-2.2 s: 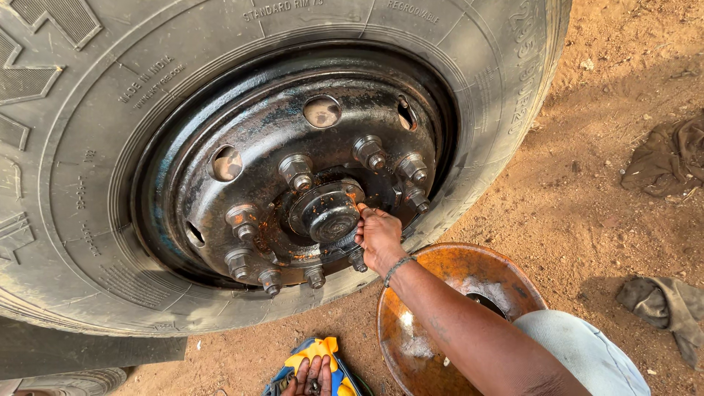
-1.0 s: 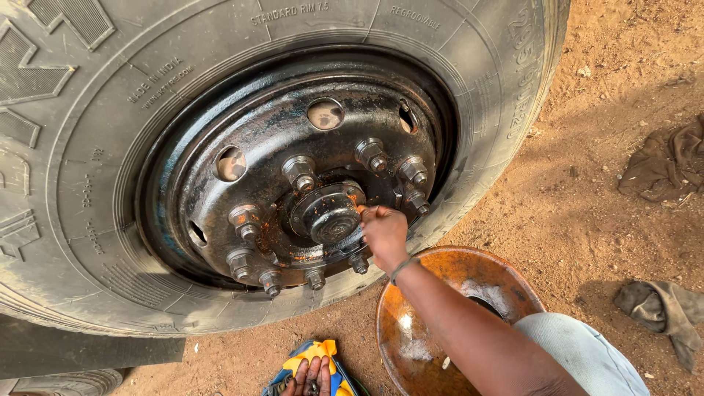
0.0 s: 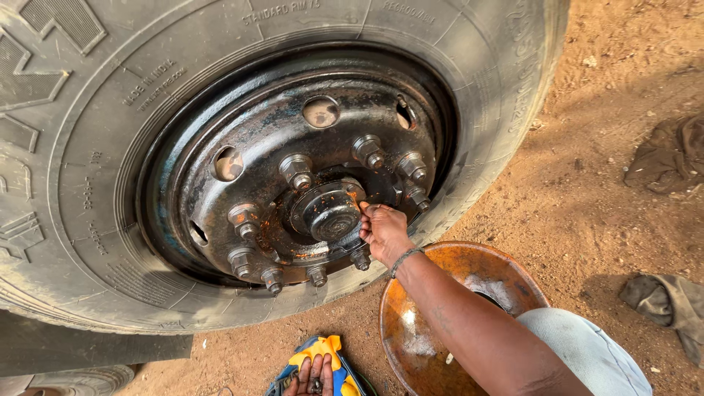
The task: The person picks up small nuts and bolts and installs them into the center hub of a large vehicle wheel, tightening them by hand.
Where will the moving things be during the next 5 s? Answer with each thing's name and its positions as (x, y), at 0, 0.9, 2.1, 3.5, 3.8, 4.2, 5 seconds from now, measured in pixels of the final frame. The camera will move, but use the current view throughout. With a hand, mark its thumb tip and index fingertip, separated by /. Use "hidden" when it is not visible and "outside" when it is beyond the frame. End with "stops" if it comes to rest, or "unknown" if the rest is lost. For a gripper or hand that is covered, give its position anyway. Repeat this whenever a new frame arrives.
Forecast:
small dark hub bolt: hidden (335, 323) (351, 249) (338, 188) (333, 192) (332, 189) (344, 176)
handful of small nuts and bolts: (315, 385) (333, 329) hidden hidden hidden hidden hidden
left hand: (295, 370)/(311, 354) (304, 318)/(324, 300) (270, 367)/(284, 368) (223, 350)/(236, 347) stops
right hand: (364, 207)/(365, 210) (342, 325)/(335, 316) (358, 248)/(355, 252) (341, 186)/(339, 188) (334, 188)/(334, 188) (334, 186)/(334, 188) (352, 172)/(345, 178)

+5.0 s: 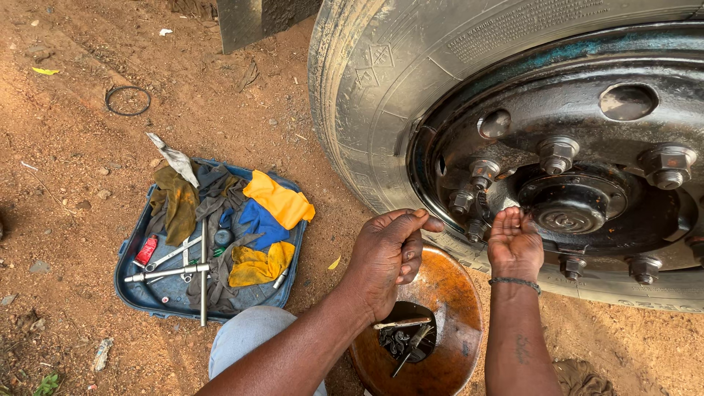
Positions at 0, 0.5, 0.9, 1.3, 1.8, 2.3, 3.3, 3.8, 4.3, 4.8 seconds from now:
left hand: (422, 213)/(438, 232) (419, 213)/(435, 231) (417, 211)/(434, 229) (418, 211)/(433, 228) (416, 210)/(432, 228) (414, 209)/(430, 225) (416, 209)/(429, 226) (413, 212)/(423, 227) stops
right hand: (531, 216)/(523, 212) (528, 213)/(526, 214) (528, 214)/(525, 211) (527, 215)/(523, 211) (526, 213)/(522, 214) (524, 217)/(521, 214) (521, 213)/(519, 210) (520, 216)/(520, 216) stops

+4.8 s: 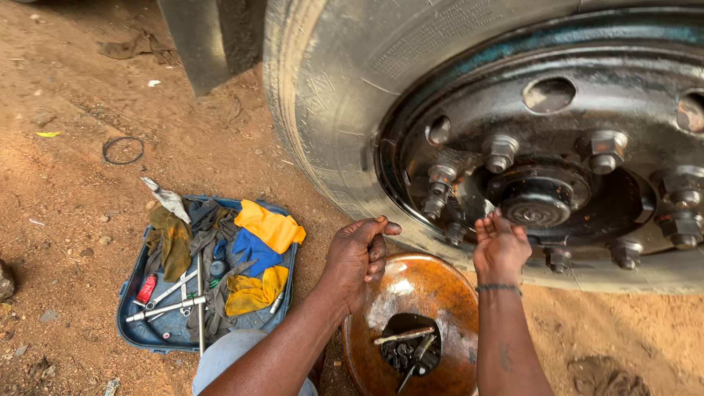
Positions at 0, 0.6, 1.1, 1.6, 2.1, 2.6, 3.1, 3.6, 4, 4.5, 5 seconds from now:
right hand: (499, 211)/(500, 214) (493, 213)/(495, 213) (494, 213)/(492, 215) (493, 209)/(494, 210) (490, 210)/(485, 216) (486, 212)/(482, 219) (490, 219)/(496, 220) stops

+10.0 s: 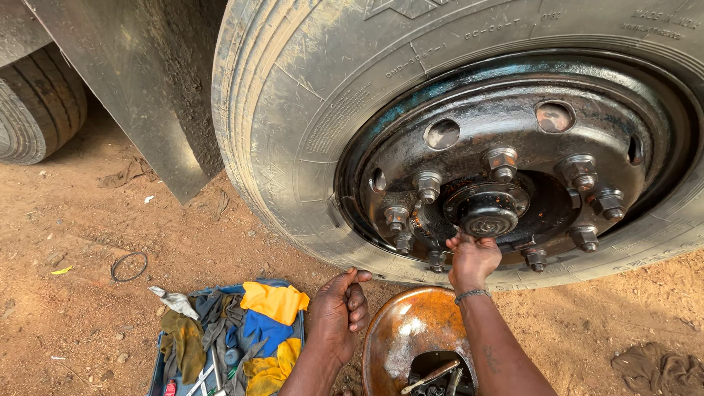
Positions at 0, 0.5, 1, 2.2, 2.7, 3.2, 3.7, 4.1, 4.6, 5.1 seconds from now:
small dark hub bolt: hidden hidden hidden (376, 304) (372, 309) (372, 307) (380, 305) (393, 301) (391, 301) (436, 260)
left hand: (351, 271)/(365, 278) (352, 271)/(366, 278) (347, 265)/(363, 270) (376, 288)/(381, 276) (374, 288)/(382, 277) (369, 282)/(381, 279) (377, 286)/(387, 281) (393, 301)/(390, 289) (390, 296)/(391, 296) (400, 285)/(404, 287)
right hand: (461, 228)/(466, 225) (462, 230)/(465, 227) (438, 254)/(436, 257) (381, 310)/(380, 305) (376, 316)/(377, 310) (377, 315)/(378, 305) (382, 311)/(382, 299) (392, 307)/(390, 297) (392, 312)/(394, 299) (432, 260)/(447, 251)

